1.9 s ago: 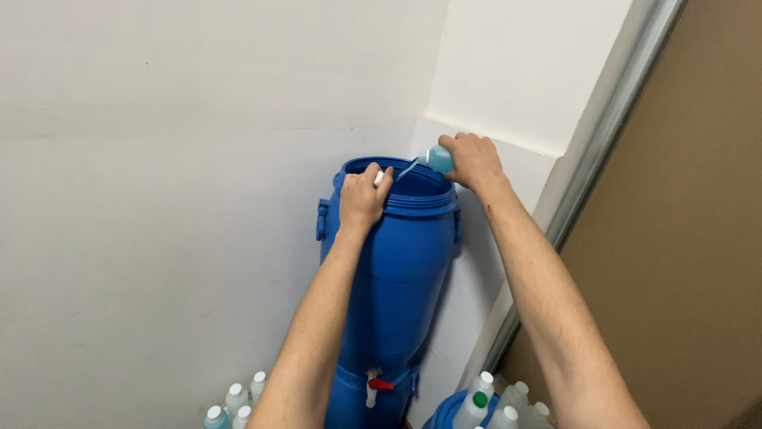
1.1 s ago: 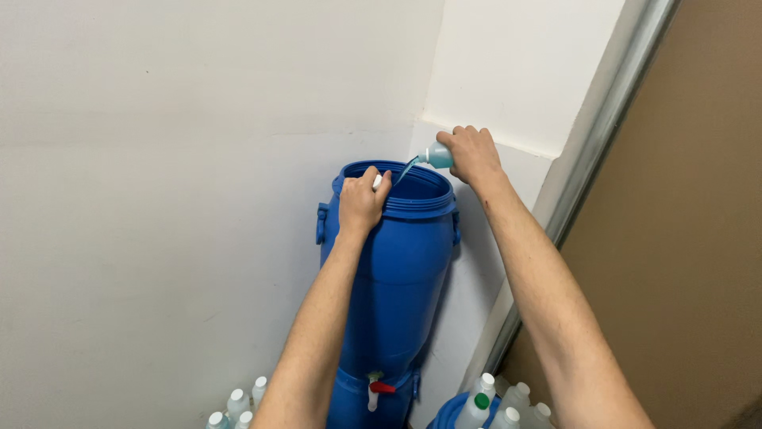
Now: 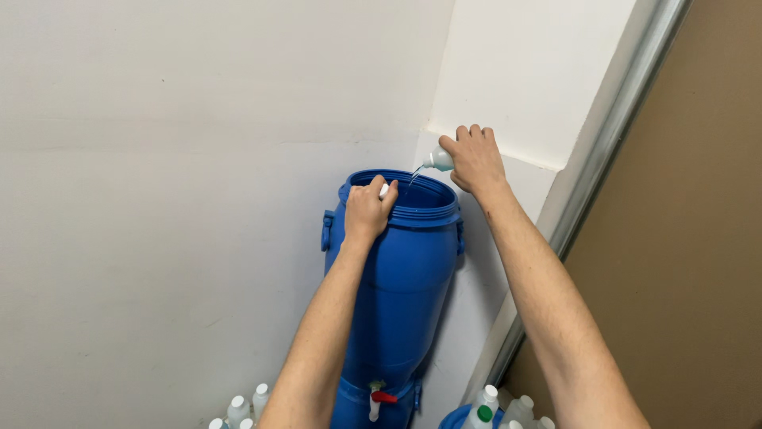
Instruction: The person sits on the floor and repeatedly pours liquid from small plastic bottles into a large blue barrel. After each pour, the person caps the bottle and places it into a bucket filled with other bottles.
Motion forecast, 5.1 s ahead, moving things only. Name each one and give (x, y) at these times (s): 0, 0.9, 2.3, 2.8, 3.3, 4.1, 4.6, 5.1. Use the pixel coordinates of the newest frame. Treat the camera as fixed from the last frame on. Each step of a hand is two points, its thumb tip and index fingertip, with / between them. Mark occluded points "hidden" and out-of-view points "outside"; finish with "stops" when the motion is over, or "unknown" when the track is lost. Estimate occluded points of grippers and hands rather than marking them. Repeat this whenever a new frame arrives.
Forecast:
small translucent plastic bottle: (445, 157) (426, 181) outside outside outside (221, 413) outside outside
white bottle cap: (385, 189) hidden outside outside outside (232, 386) outside outside
small translucent plastic bottle: (217, 427) (217, 427) (217, 427) (217, 427) (217, 427) outside outside outside
white bottle cap: (215, 423) (215, 423) (215, 423) (215, 423) (215, 423) outside outside outside
left hand: (397, 183)/(383, 196) (341, 269)/(354, 281) outside outside outside outside outside outside
right hand: (467, 164)/(445, 148) (429, 162)/(423, 166) outside outside outside (229, 420)/(237, 383) outside outside

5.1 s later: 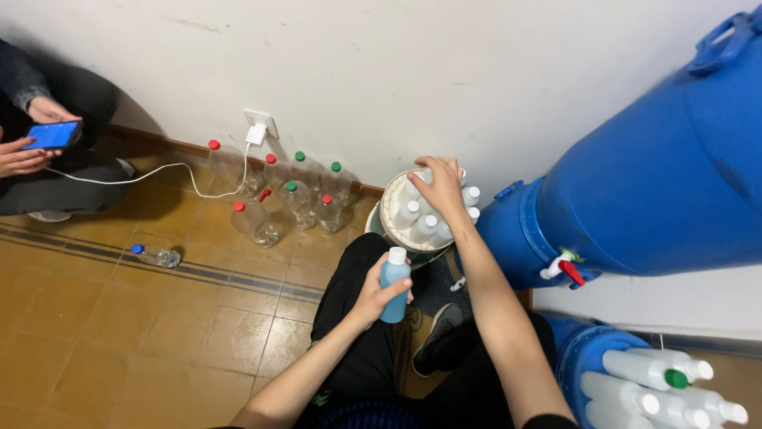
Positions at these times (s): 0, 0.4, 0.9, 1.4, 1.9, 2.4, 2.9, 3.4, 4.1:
small translucent plastic bottle: (413, 186) (432, 197) (432, 197) (432, 197) (432, 197) (432, 197) (432, 197) (432, 197) hidden
small translucent plastic bottle: (394, 287) (435, 308) (479, 356) (492, 370) (498, 369) (588, 308) outside outside outside
white bottle cap: (396, 255) (453, 297) (499, 358) (519, 374) (533, 388) outside outside outside outside
left hand: (411, 280)/(409, 265) (446, 325)/(443, 299) (479, 374)/(479, 345) (490, 383)/(490, 351) (494, 382)/(494, 349) (575, 309)/(583, 269) outside outside outside
right hand: (411, 184)/(416, 170) (440, 288)/(460, 300) (479, 362)/(487, 335) (499, 366)/(499, 349) (502, 363)/(501, 347) outside outside outside outside

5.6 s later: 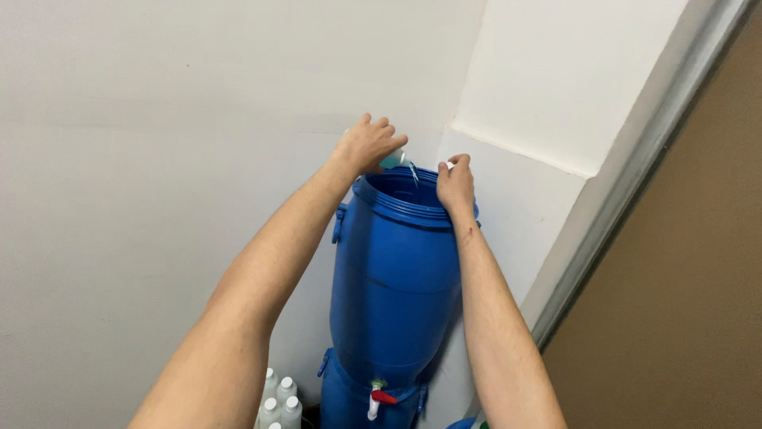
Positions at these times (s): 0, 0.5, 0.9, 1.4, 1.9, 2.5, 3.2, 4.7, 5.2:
small translucent plastic bottle: (383, 156) (380, 157) (378, 156) (377, 154) (377, 153) (376, 147) (375, 140) (406, 141) (361, 166)
left hand: (376, 166)/(397, 138) (373, 167)/(396, 141) (370, 165)/(393, 140) (370, 165)/(393, 140) (369, 164)/(393, 141) (370, 160)/(398, 137) (371, 153)/(397, 137) (403, 157)/(410, 159) (379, 173)/(360, 153)

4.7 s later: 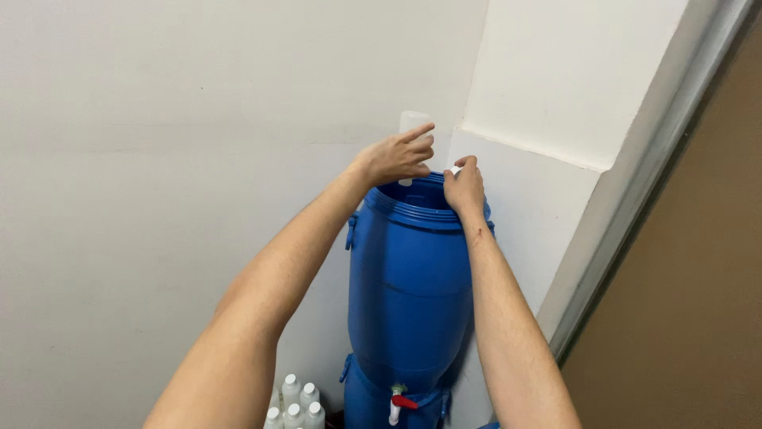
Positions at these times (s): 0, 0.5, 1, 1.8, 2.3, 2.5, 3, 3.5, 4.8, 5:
small translucent plastic bottle: (412, 143) (367, 171) outside outside outside outside outside outside outside outside
white bottle cap: (455, 169) (464, 169) (397, 333) outside outside outside outside outside outside outside
left hand: (410, 159)/(417, 162) (386, 177)/(366, 159) outside/(300, 404) outside outside outside outside outside outside outside
right hand: (448, 173)/(457, 168) (454, 171)/(467, 166) (392, 339)/(395, 325) outside outside outside outside outside outside outside

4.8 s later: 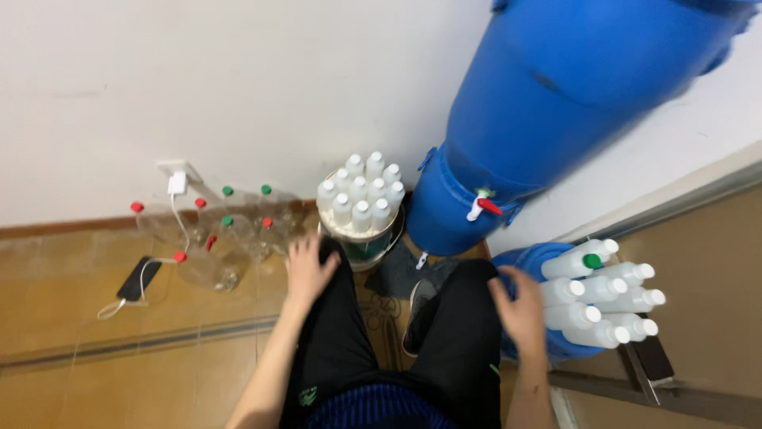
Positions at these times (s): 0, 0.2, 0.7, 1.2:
left hand: (335, 259)/(322, 239) (353, 295)/(342, 263) (356, 301)/(350, 268) (394, 280)/(391, 236)
right hand: (495, 284)/(500, 275) (457, 305)/(475, 281) (448, 298)/(465, 273) (442, 285)/(463, 249)

